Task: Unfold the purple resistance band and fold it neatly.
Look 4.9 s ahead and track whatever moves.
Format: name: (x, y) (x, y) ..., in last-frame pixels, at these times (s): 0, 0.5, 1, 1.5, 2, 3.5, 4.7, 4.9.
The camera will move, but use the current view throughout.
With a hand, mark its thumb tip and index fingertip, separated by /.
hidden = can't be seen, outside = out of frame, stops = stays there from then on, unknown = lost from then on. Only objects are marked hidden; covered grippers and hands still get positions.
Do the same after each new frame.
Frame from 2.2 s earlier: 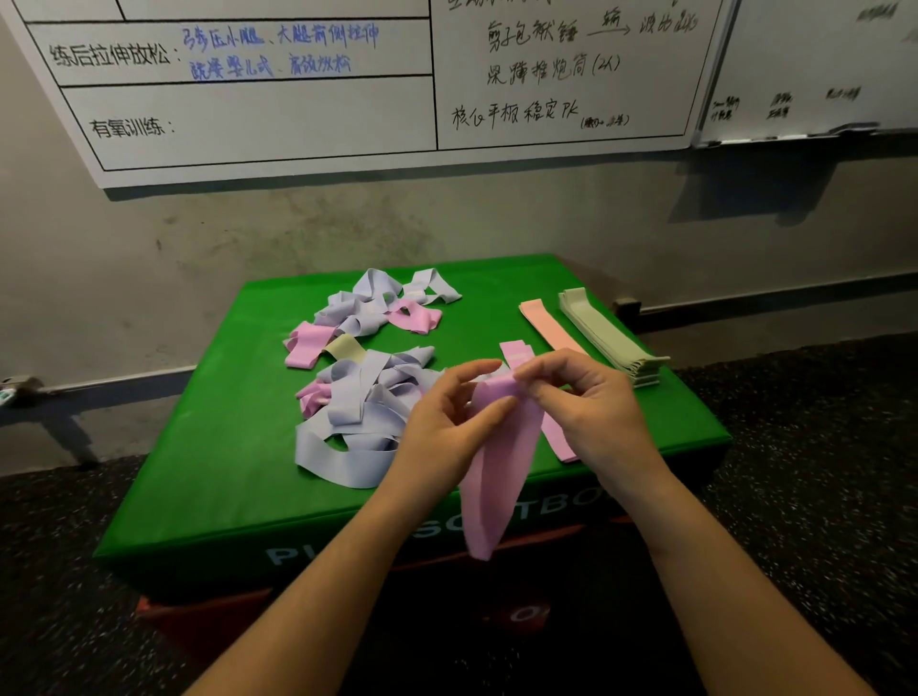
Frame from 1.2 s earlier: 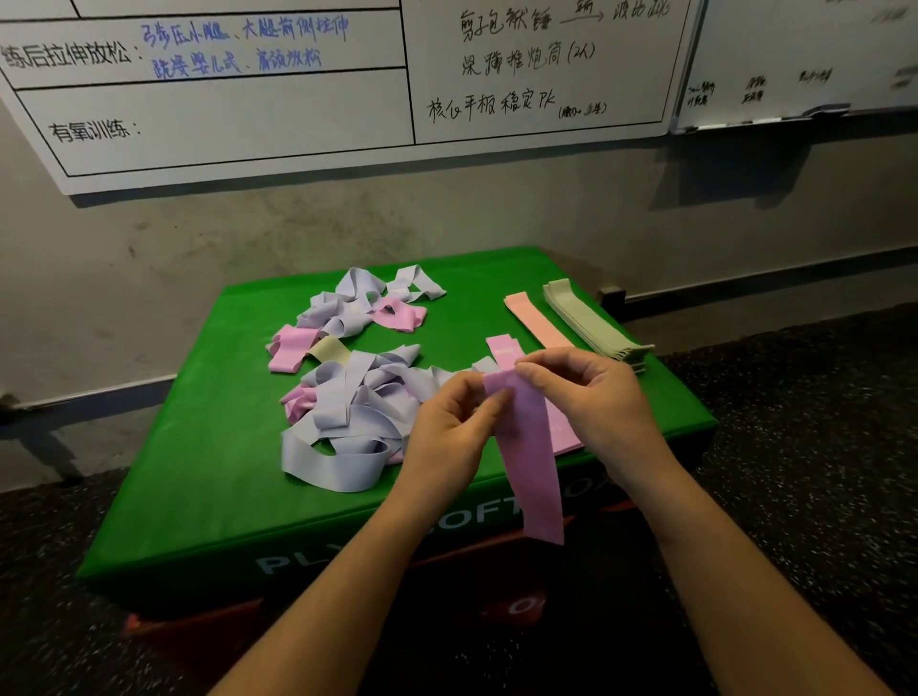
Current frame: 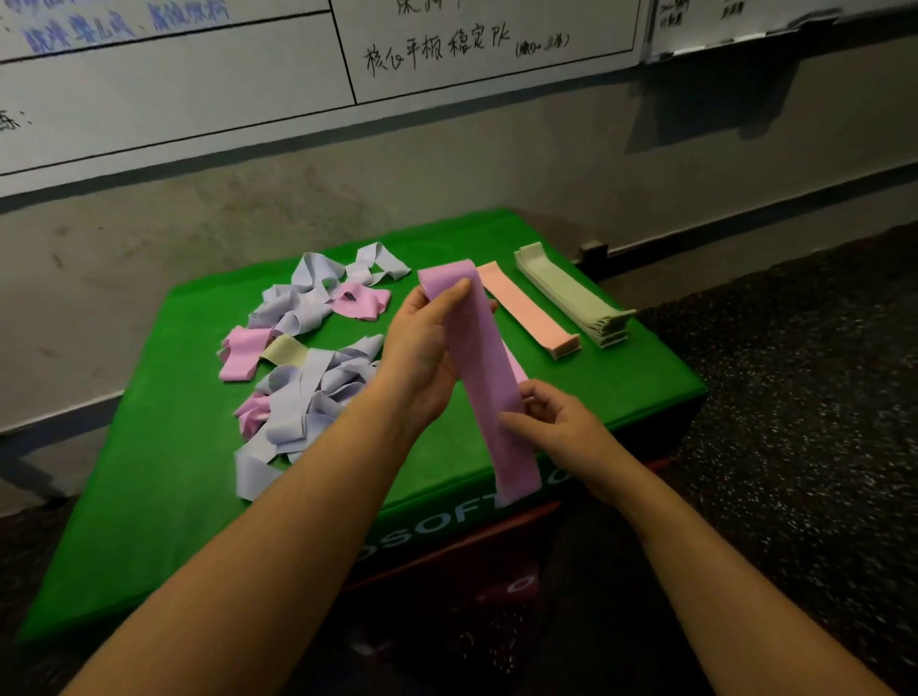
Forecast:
purple resistance band: (486, 379) (487, 358) (502, 349) (509, 355) (509, 374) (452, 347) stops
purple resistance band: (252, 415) (252, 415) (252, 415) (252, 415) (252, 415) (252, 415) (227, 400) (237, 367)
left hand: (469, 288)/(469, 280) (428, 263)/(441, 271) (446, 289)/(447, 279) (473, 288)/(469, 286) (475, 308)/(471, 307) (255, 424)/(258, 415) (261, 420)/(217, 400) (265, 414)/(240, 400)
right hand: (501, 417)/(497, 413) (529, 427)/(528, 402) (575, 425)/(554, 406) (556, 416)/(542, 406) (550, 445)/(544, 436) (351, 390)/(343, 389) (218, 359)/(221, 367) (250, 322)/(245, 332)

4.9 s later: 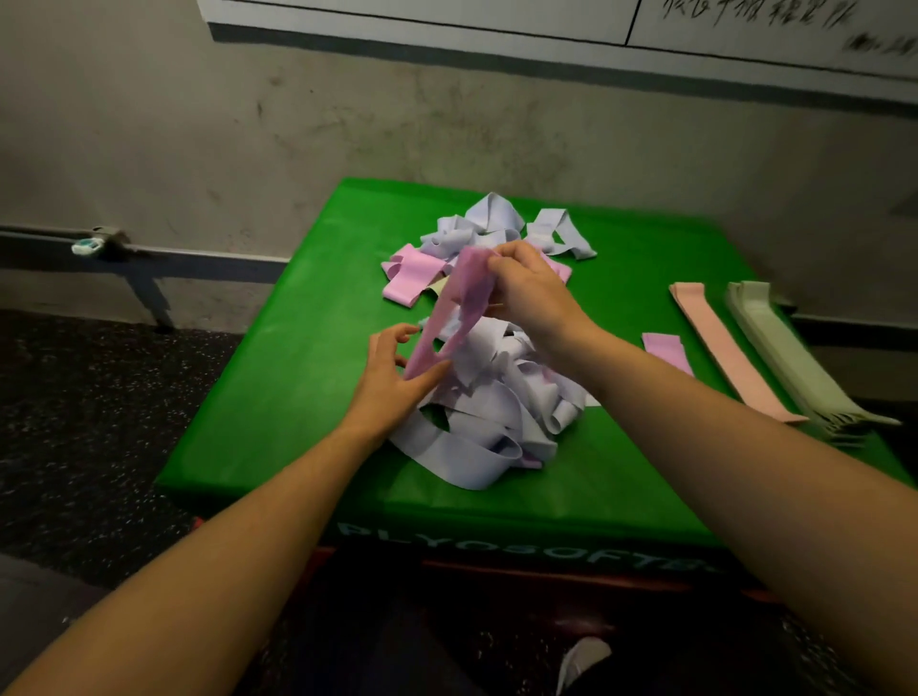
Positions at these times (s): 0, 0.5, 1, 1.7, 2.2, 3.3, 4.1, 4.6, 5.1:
purple resistance band: (455, 306) (553, 311) (638, 381) (675, 479) (743, 541) (786, 538) (790, 511) (729, 515) (675, 479)
left hand: (448, 363)/(422, 334) (470, 302)/(478, 308) (572, 326)/(586, 318) (702, 408)/(734, 406) (725, 452)/(726, 457) (780, 481)/(763, 433) (761, 544)/(759, 551) (727, 440)/(736, 438) (661, 421)/(664, 416)
right hand: (491, 263)/(483, 273) (624, 267)/(621, 272) (711, 398)/(705, 392) (728, 482)/(744, 390) (827, 496)/(796, 424) (819, 445)/(816, 442) (849, 414)/(846, 403) (768, 510)/(689, 504) (702, 570)/(698, 551)

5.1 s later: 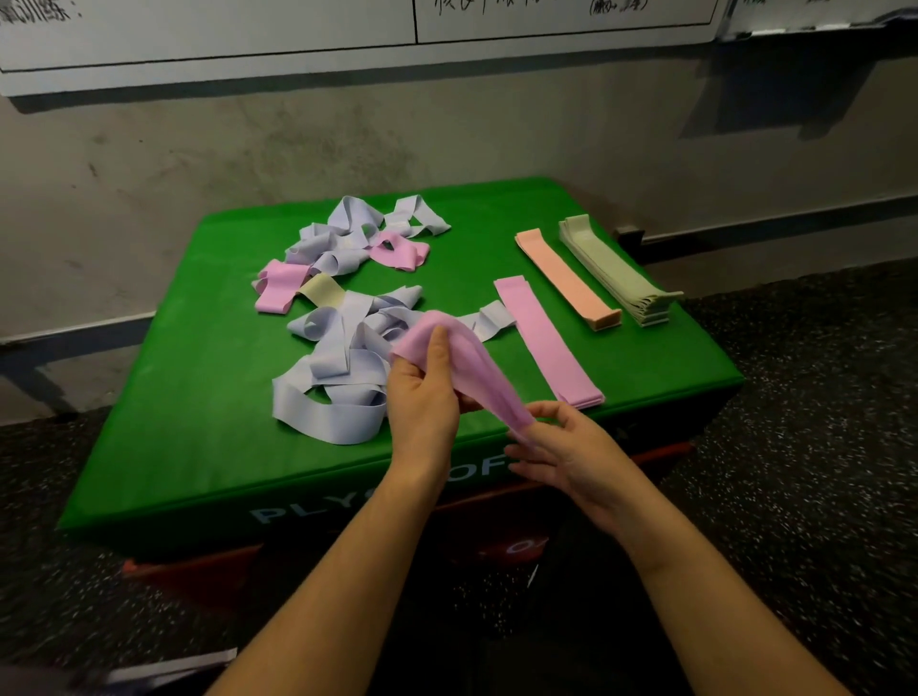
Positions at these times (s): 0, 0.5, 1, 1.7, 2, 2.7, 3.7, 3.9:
purple resistance band: (466, 367) (459, 398) (465, 407) (466, 397) (465, 396) (493, 357) (540, 312) (538, 316)
left hand: (440, 327)/(448, 324) (421, 371)/(430, 365) (409, 378)/(422, 370) (418, 365)/(428, 353) (417, 358)/(426, 353) (461, 307)/(471, 308) (509, 274)/(500, 265) (509, 272)/(507, 260)
right hand: (511, 430)/(514, 420) (534, 427)/(517, 423) (546, 416)/(536, 404) (537, 428)/(519, 415) (531, 418)/(515, 408) (560, 390)/(563, 379) (605, 359)/(595, 349) (601, 374)/(595, 365)

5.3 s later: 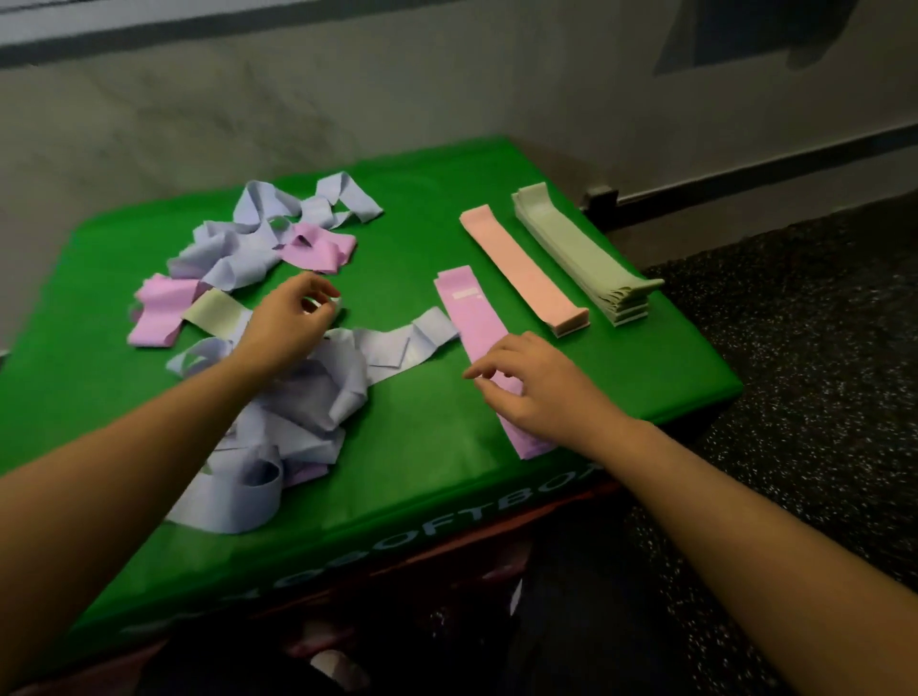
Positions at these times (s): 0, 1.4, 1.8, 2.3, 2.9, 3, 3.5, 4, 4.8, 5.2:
purple resistance band: hidden (293, 355) (234, 297) (220, 305) (316, 346) (324, 344) (363, 395) (340, 431) (323, 445) (349, 439)
left hand: (333, 302)/(338, 296) (255, 382)/(240, 393) (206, 383)/(185, 397) (210, 336)/(202, 300) (277, 363)/(276, 367) (269, 355)/(271, 366) (279, 325)/(271, 336) (311, 337)/(311, 337) (288, 355)/(323, 360) (304, 346)/(358, 332)
right hand: (478, 379)/(465, 373) (303, 353)/(312, 356) (261, 239)/(263, 242) (238, 243)/(247, 226) (378, 250)/(377, 231) (398, 262)/(397, 254) (406, 389)/(405, 354) (321, 352)/(340, 351) (339, 379)/(323, 333) (347, 343)/(343, 333)

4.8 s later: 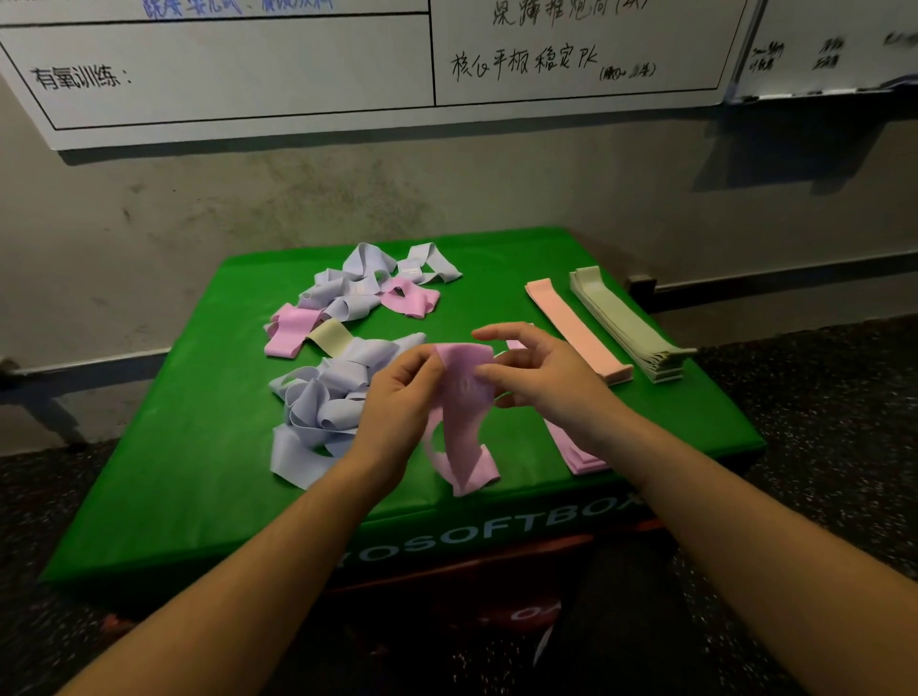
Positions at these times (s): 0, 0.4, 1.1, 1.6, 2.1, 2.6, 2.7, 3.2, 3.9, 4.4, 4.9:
purple resistance band: (462, 413) (484, 409) (527, 340) (559, 341) (563, 370) (561, 392) (562, 392) (576, 384) (556, 407) stops
left hand: (446, 353)/(468, 359) (461, 347)/(491, 344) (513, 281)/(525, 280) (522, 273)/(528, 270) (533, 314)/(524, 306) (513, 331)/(509, 316) (513, 333)/(513, 318) (517, 328)/(512, 314) (358, 358)/(359, 355) (279, 372)/(283, 380) (278, 372)/(282, 387)
right hand: (475, 373)/(469, 342) (488, 348)/(490, 340) (530, 363)/(523, 359) (587, 385)/(588, 367) (591, 424)/(582, 419) (592, 457)/(582, 442) (595, 457)/(587, 449) (596, 463)/(587, 451) (463, 372)/(459, 369) (308, 342)/(296, 346) (274, 351)/(294, 354)

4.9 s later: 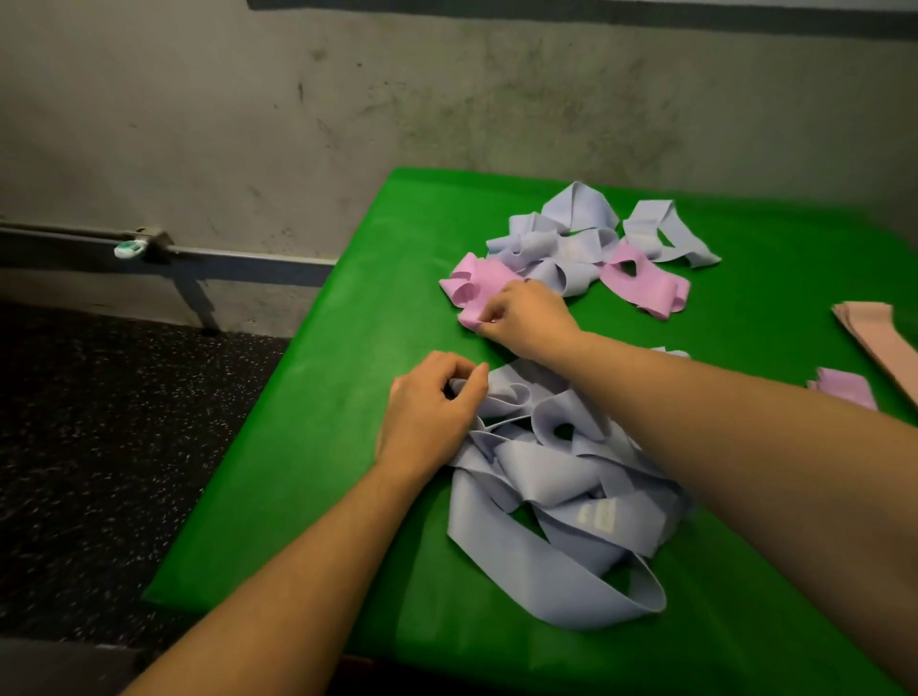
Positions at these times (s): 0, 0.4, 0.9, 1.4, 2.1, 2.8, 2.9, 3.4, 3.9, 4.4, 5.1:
purple resistance band: (478, 288) (476, 314) (605, 339) outside outside outside outside outside outside outside outside
left hand: (482, 369)/(475, 385) (500, 379)/(466, 345) (581, 409)/(552, 341) (789, 363)/(809, 364) outside (906, 516)/outside (898, 498)/outside outside outside outside outside
right hand: (463, 322)/(482, 329) (512, 339)/(526, 324) (622, 319)/(638, 336) outside outside outside outside outside outside outside outside

